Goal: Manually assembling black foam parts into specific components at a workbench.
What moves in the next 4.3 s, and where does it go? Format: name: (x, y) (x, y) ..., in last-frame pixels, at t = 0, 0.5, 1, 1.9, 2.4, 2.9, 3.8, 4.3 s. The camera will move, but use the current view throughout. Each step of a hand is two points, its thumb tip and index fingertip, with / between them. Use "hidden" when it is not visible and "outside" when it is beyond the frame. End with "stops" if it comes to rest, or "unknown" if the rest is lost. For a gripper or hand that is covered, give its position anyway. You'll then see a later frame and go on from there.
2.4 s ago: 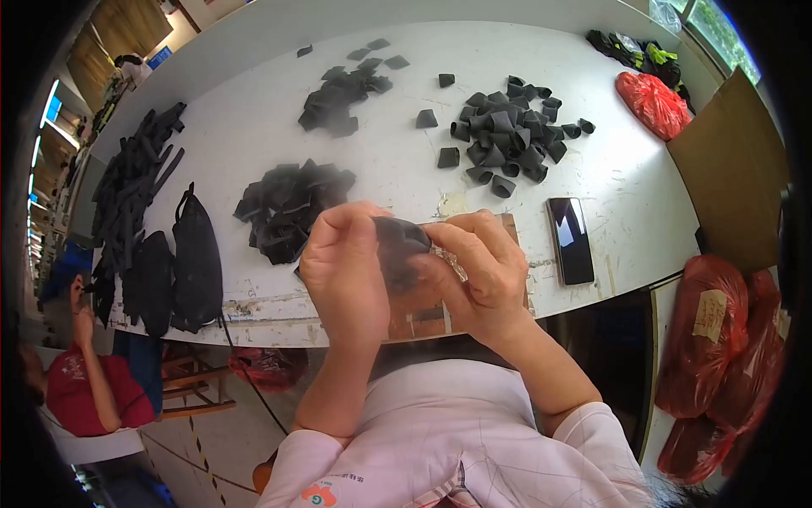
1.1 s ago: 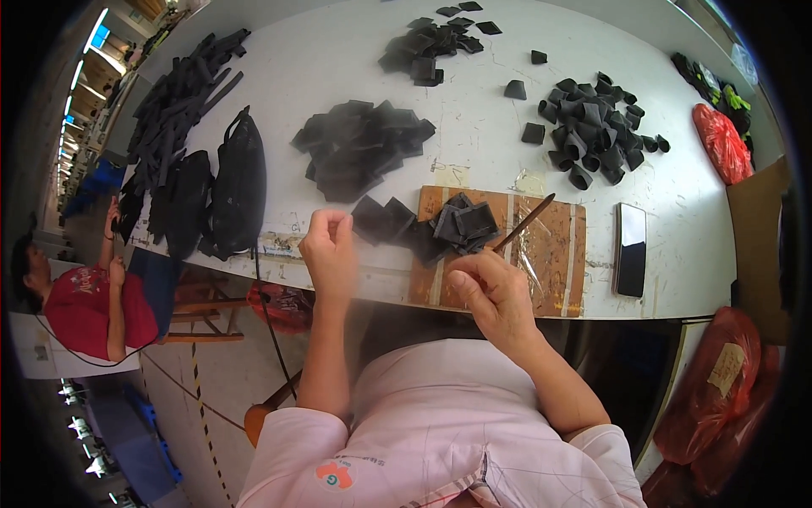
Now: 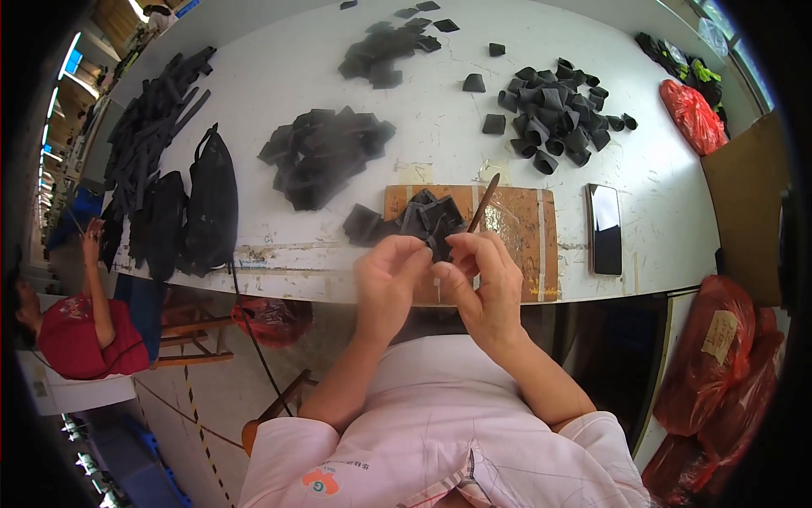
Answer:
black foam sleeve: (438, 254) (454, 258) (486, 206) (461, 183) (472, 199) (489, 195) hidden hidden
left hand: (425, 252)/(425, 250) (435, 254)/(428, 235) (455, 201)/(459, 165) (420, 170)/(428, 169) (450, 203)/(457, 184) (471, 194)/(476, 185) (379, 226)/(363, 212) (360, 218)/(356, 218)
right hand: (441, 265)/(456, 246) (463, 257)/(464, 250) (511, 174)/(503, 209) (481, 207)/(494, 189) (484, 227)/(503, 206) (477, 215)/(487, 203) (527, 204)/(504, 220) (431, 267)/(438, 268)

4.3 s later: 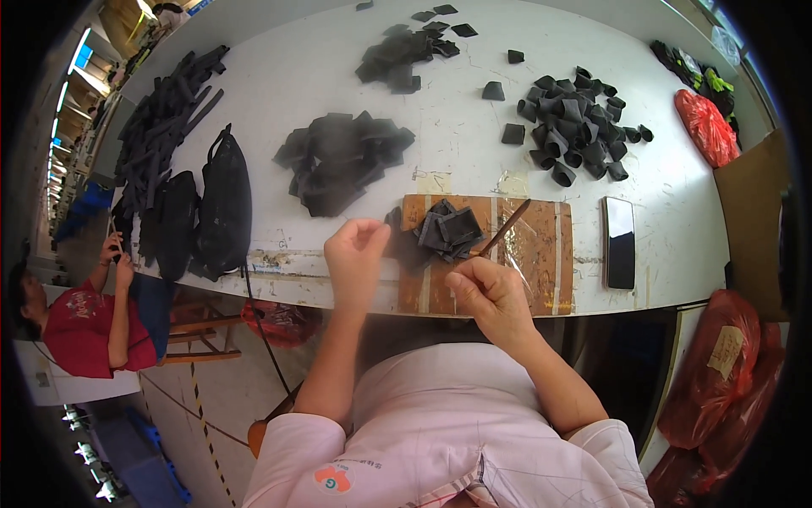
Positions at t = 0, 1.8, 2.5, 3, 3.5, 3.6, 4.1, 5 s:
black foam sleeve: hidden (470, 195) (485, 212) (500, 215) (491, 223) (502, 221) hidden hidden
black foam sleeve: hidden hidden hidden hidden hidden hidden (372, 231) (479, 269)
left hand: (379, 227)/(374, 226) (425, 180)/(443, 173) (436, 203)/(447, 199) (490, 220)/(484, 215) (478, 227)/(468, 222) (424, 216)/(416, 202) (360, 231)/(358, 225) (474, 270)/(473, 267)
right hand: (450, 281)/(456, 280) (498, 230)/(524, 198) (497, 229)/(508, 204) (510, 229)/(520, 216) (501, 231)/(513, 222) (537, 205)/(537, 213) (487, 266)/(498, 247) (492, 264)/(500, 258)

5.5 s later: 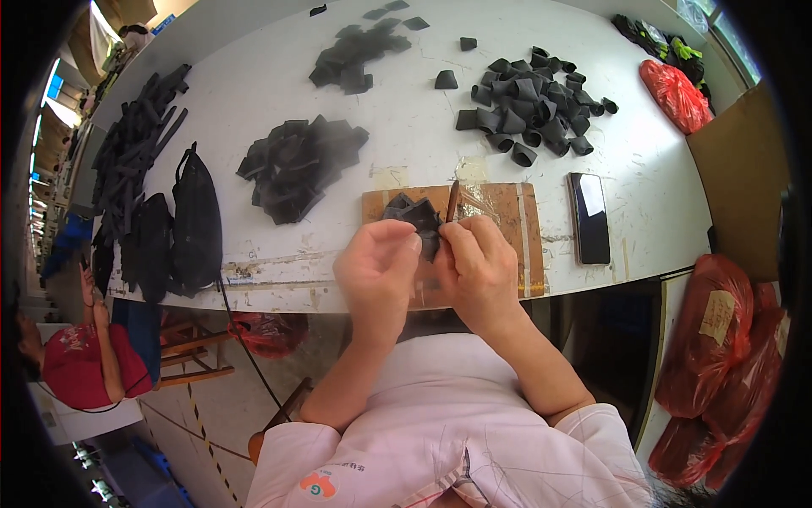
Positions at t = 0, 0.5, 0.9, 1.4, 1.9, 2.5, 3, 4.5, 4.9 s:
black foam sleeve: (429, 244) (432, 242) (430, 246) (444, 243) (442, 205) (422, 197) (562, 58) hidden hidden
black foam sleeve: hidden hidden hidden hidden hidden hidden (420, 219) (430, 256) (434, 261)
left hand: (408, 240)/(404, 233) (421, 249)/(418, 247) (423, 255)/(417, 253) (422, 236)/(421, 218) (418, 204)/(422, 179) (374, 196)/(385, 189) (412, 218)/(407, 194) (419, 256)/(415, 253) (425, 266)/(423, 267)
right hand: (439, 247)/(443, 237) (447, 256)/(451, 245) (440, 248)/(444, 240) (471, 234)/(465, 256) (452, 193)/(451, 214) (446, 216)/(456, 195) (536, 127)/(507, 143) (442, 278)/(448, 271) (425, 285)/(437, 257)

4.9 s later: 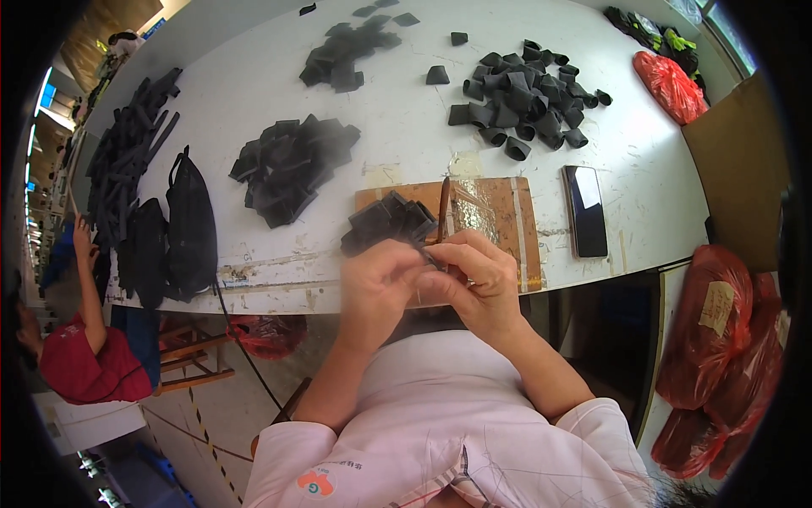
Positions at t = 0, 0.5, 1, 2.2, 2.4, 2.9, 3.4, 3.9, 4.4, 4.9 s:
black foam sleeve: (430, 258) (427, 255) (431, 203) (412, 196) (416, 190) (413, 186) hidden hidden hidden hidden
left hand: (421, 263)/(419, 264) (408, 258)/(406, 244) (384, 202)/(401, 175) (405, 202)/(406, 188) (406, 201)/(419, 194) (399, 215)/(409, 207) (418, 232)/(414, 225) (402, 217)/(400, 215) (412, 245)/(412, 243) (417, 252)/(413, 237)
right hand: (421, 282)/(433, 254) (441, 249)/(438, 246) (456, 164)/(459, 210) (438, 213)/(443, 201) (441, 210)/(442, 197) (446, 187)/(454, 184) (475, 223)/(468, 231) (458, 250)/(456, 254) (426, 253)/(430, 242) (449, 250)/(450, 251)

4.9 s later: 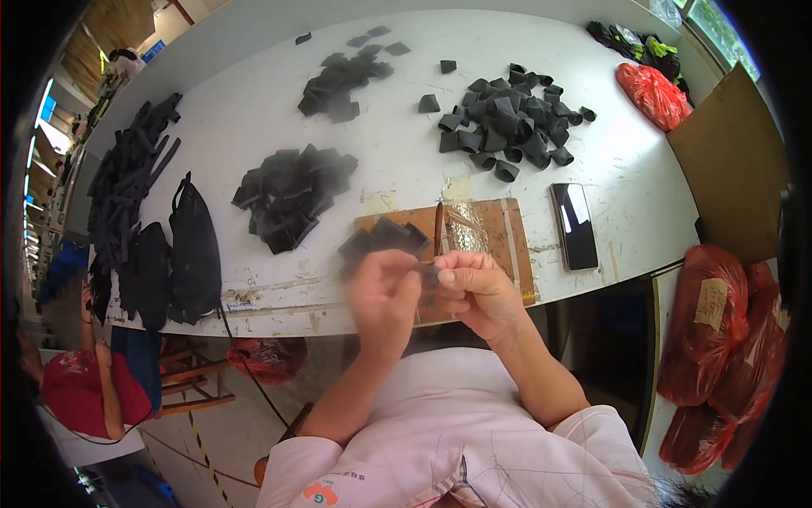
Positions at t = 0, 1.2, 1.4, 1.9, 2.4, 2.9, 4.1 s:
black foam sleeve: (428, 273) (408, 218) (415, 231) (412, 220) (466, 79) (434, 73) (434, 73)
black foam sleeve: hidden hidden hidden hidden hidden (429, 266) (428, 226)
left hand: (415, 274)/(411, 260) (368, 212)/(379, 209) (376, 226)/(387, 222) (412, 223)/(411, 226) (421, 253)/(416, 241) (420, 269)/(418, 267) (404, 218)/(398, 194)
right hand: (445, 271)/(445, 271) (425, 241)/(436, 216) (428, 243)/(434, 224) (431, 234)/(444, 227) (486, 213)/(477, 225) (430, 277)/(437, 269) (443, 200)/(439, 219)

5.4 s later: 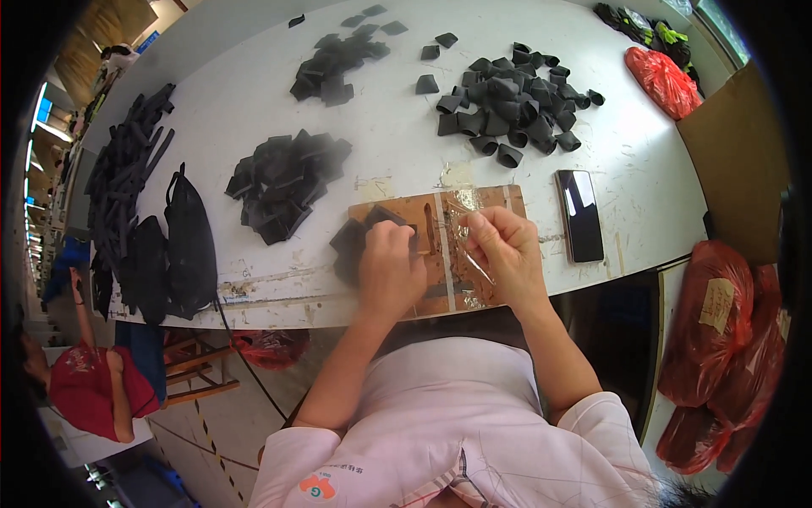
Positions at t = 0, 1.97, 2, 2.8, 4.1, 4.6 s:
black foam sleeve: (409, 241) (433, 223) (430, 226) (409, 224) (419, 88) (419, 88)
left hand: (412, 253)/(409, 237) (415, 218)/(417, 190) (408, 216)/(410, 194) (379, 232)/(380, 221) (403, 269)/(396, 256) (422, 270)/(421, 267)
right hand: (477, 211)/(463, 223) (434, 229)/(446, 193) (426, 236)/(439, 197) (428, 231)/(433, 220) (434, 276)/(445, 274) (436, 276)/(446, 272)

